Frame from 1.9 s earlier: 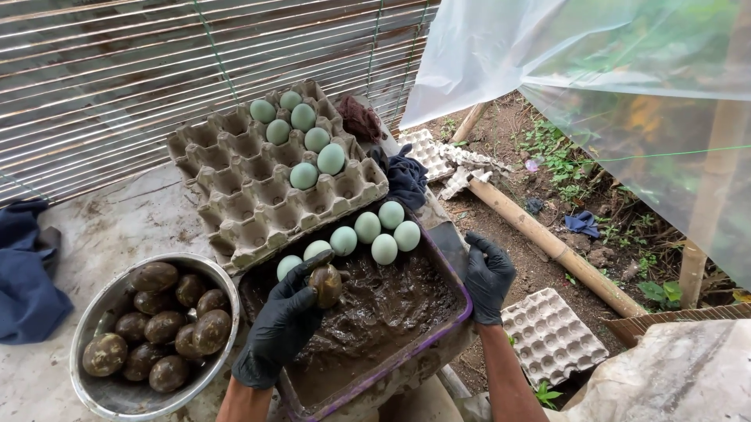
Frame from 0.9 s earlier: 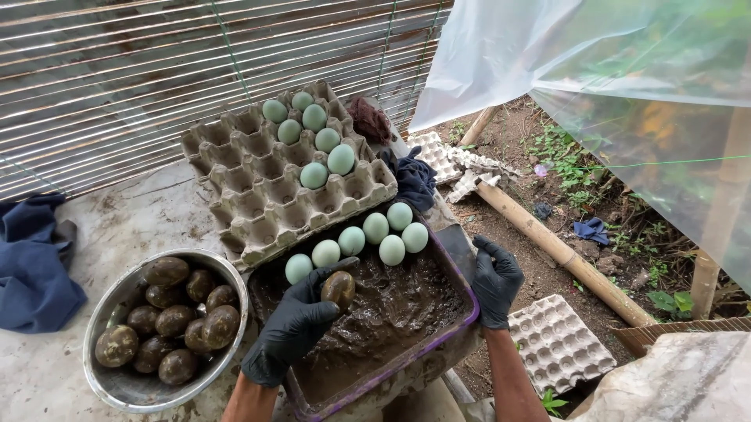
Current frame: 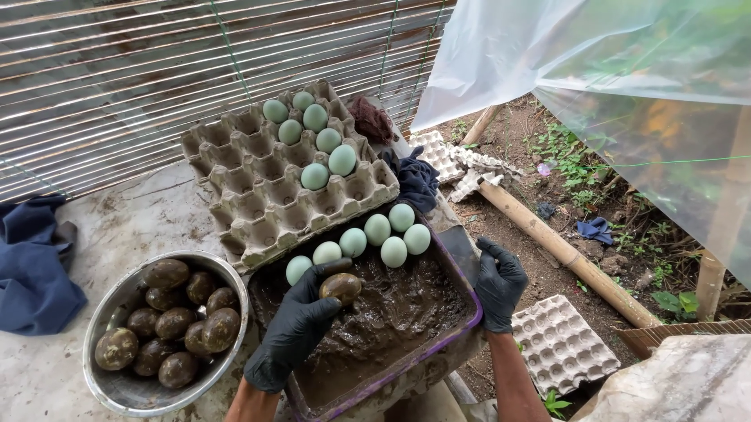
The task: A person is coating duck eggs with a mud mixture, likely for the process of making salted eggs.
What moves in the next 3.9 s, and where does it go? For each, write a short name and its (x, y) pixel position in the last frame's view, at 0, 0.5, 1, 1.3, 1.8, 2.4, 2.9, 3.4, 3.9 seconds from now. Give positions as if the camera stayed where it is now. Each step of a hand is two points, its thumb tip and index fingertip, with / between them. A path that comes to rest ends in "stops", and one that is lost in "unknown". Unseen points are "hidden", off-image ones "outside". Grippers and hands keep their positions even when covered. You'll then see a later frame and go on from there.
mud-coated duck egg: (340, 288) (335, 291) (340, 286) (325, 277) (319, 277) (324, 283) (245, 298) (214, 301) (187, 304)
left hand: (341, 301)/(344, 264) (317, 285)/(333, 261) (334, 295)/(337, 254) (326, 282)/(324, 245) (337, 294)/(322, 247) (320, 273)/(325, 244) (263, 300)/(245, 266) (208, 299)/(193, 276) (285, 280)/(286, 260)

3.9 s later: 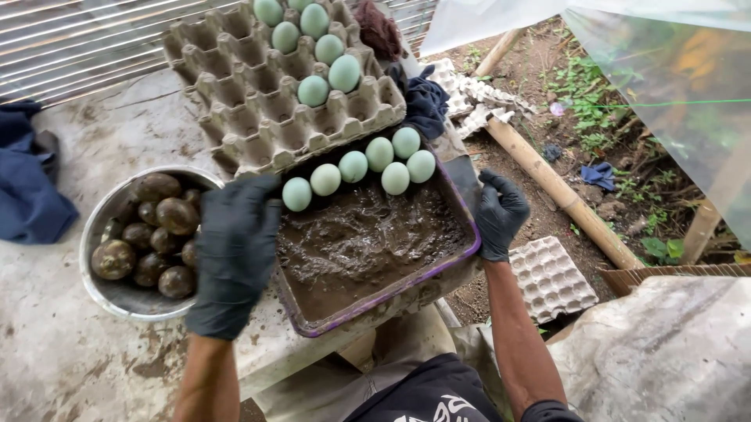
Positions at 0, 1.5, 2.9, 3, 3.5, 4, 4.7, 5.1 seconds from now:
duck egg: (353, 166) (352, 192) (360, 231) (363, 232) (359, 246) (356, 246) (363, 239) (367, 253)
left hand: (279, 198)/(279, 177) (347, 212)/(380, 187) (346, 228)/(368, 209) (365, 234)/(369, 216) (357, 255)/(374, 236) (348, 247)/(374, 228) (367, 236)/(374, 212) (368, 258)/(378, 243)

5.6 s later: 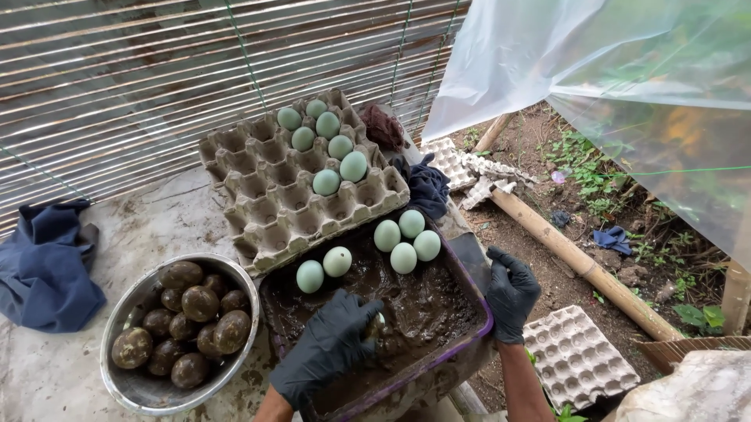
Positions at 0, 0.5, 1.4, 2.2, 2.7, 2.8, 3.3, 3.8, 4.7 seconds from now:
duck egg: (374, 324) (379, 317) (382, 309) (380, 304) (365, 306) (368, 304) (371, 296) (371, 302) (372, 314)
left hand: (372, 328)/(378, 317) (382, 327)/(390, 297) (382, 321)/(397, 296) (385, 318)/(389, 288) (367, 300)/(361, 294) (376, 312)/(374, 291) (381, 316)/(378, 291) (392, 318)/(403, 292) (375, 313)/(361, 316)

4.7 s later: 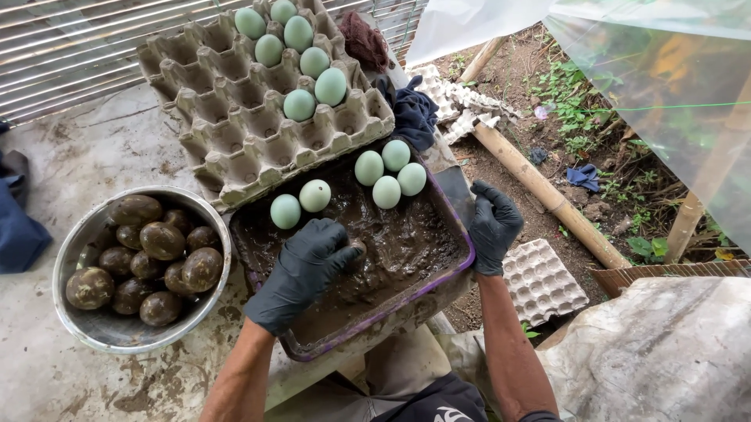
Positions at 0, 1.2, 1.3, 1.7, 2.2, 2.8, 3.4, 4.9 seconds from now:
duck egg: (353, 251) (364, 258) (364, 259) (348, 231) (348, 226) (351, 223) (346, 223) (356, 235)
left hand: (357, 250)/(342, 253) (366, 267)/(376, 245) (363, 273)/(372, 247) (357, 250)/(354, 205) (341, 214)/(346, 192) (347, 229)/(346, 184) (331, 211)/(340, 187) (350, 226)/(361, 204)

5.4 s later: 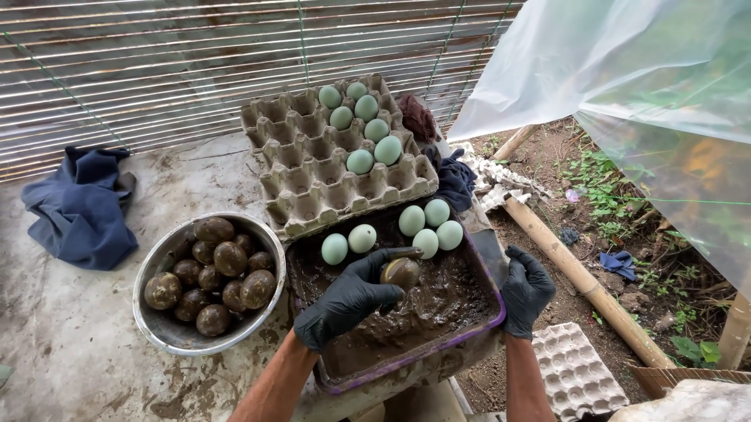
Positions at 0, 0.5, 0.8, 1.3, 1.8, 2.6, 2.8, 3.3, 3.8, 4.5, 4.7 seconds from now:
duck egg: (400, 274) (400, 276) (395, 273) (397, 268) (395, 261) (387, 256) (383, 259) (376, 256) (381, 255) (378, 253) (378, 250)
left hand: (408, 293)/(411, 248) (410, 296)/(408, 249) (388, 260)/(407, 251) (393, 262)/(402, 236) (396, 263)/(397, 231) (388, 255)/(390, 227) (373, 247)/(389, 236) (389, 261)/(379, 230) (368, 249)/(373, 229) (383, 245)/(386, 222) (397, 267)/(387, 222)

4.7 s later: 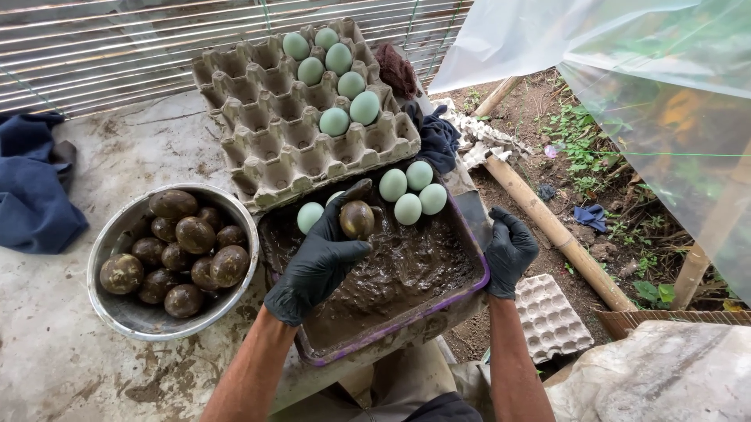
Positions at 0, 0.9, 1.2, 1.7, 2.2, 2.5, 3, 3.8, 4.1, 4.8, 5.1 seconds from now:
duck egg: (357, 219) (356, 224) (351, 218) (349, 218) (326, 206) (276, 193) (340, 212) (348, 221) (349, 220) (340, 213) (337, 224)
left hand: (378, 238)/(365, 189) (361, 219)/(359, 191) (341, 207)/(352, 188) (358, 219)/(351, 186) (342, 213)/(323, 181) (296, 196)/(266, 165) (339, 219)/(337, 187) (360, 225)/(352, 200) (357, 224)/(355, 204) (334, 210)/(339, 188) (339, 215)/(343, 203)

